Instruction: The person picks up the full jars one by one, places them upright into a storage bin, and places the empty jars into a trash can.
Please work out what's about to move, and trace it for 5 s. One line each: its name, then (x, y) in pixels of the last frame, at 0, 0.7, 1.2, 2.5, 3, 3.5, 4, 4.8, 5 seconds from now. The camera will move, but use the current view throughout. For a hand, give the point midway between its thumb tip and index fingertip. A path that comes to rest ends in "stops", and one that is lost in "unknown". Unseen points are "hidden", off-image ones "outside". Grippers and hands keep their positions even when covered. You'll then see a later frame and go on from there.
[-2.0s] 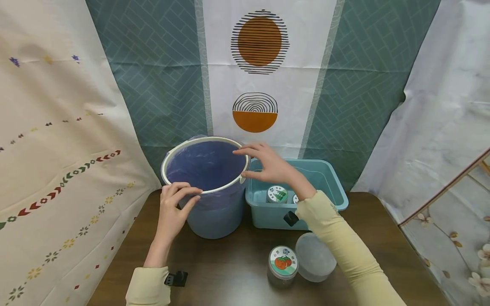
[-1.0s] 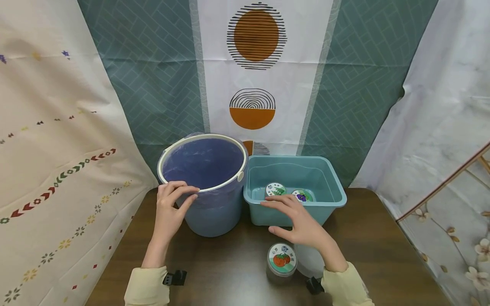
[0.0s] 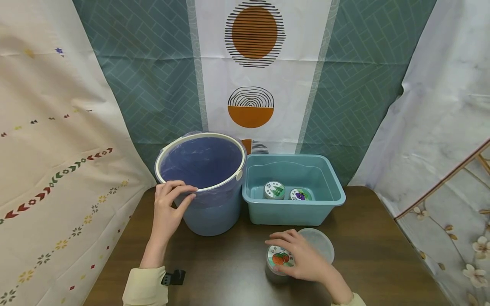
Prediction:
clear jar with tomato-print lid: (279, 263) (278, 263) (276, 260) (263, 214) (241, 183) (223, 155) (216, 161) (211, 171) (212, 171)
right hand: (266, 256) (270, 269) (271, 264) (259, 213) (233, 182) (213, 152) (205, 158) (200, 174) (201, 174)

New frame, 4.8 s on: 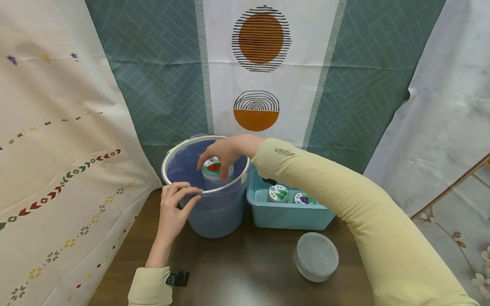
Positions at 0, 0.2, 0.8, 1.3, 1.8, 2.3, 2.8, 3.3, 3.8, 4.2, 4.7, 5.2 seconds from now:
clear jar with tomato-print lid: (217, 173) (218, 173) (229, 180) hidden hidden hidden hidden hidden hidden hidden hidden hidden
right hand: (206, 176) (207, 175) (209, 173) (213, 171) (218, 169) (232, 173) (260, 187) (280, 210) (289, 228) (296, 242) (301, 249) (303, 257)

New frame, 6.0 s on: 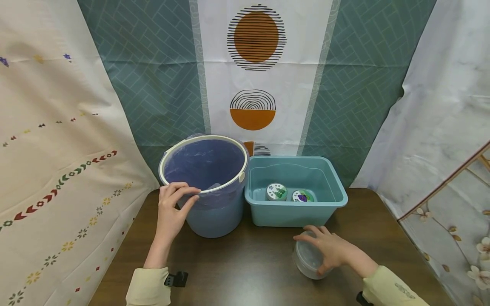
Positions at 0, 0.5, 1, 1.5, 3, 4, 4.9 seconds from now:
wide translucent plastic jar: (314, 254) (313, 255) (307, 251) (301, 242) (239, 171) (210, 165) (204, 168)
right hand: (304, 257) (304, 259) (298, 254) (291, 245) (224, 172) (194, 166) (189, 172)

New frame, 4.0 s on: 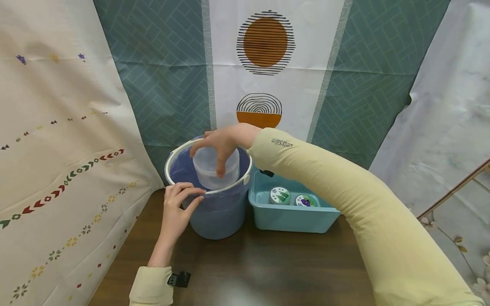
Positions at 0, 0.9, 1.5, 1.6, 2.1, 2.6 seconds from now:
wide translucent plastic jar: (217, 166) (211, 169) (213, 177) (217, 188) stops

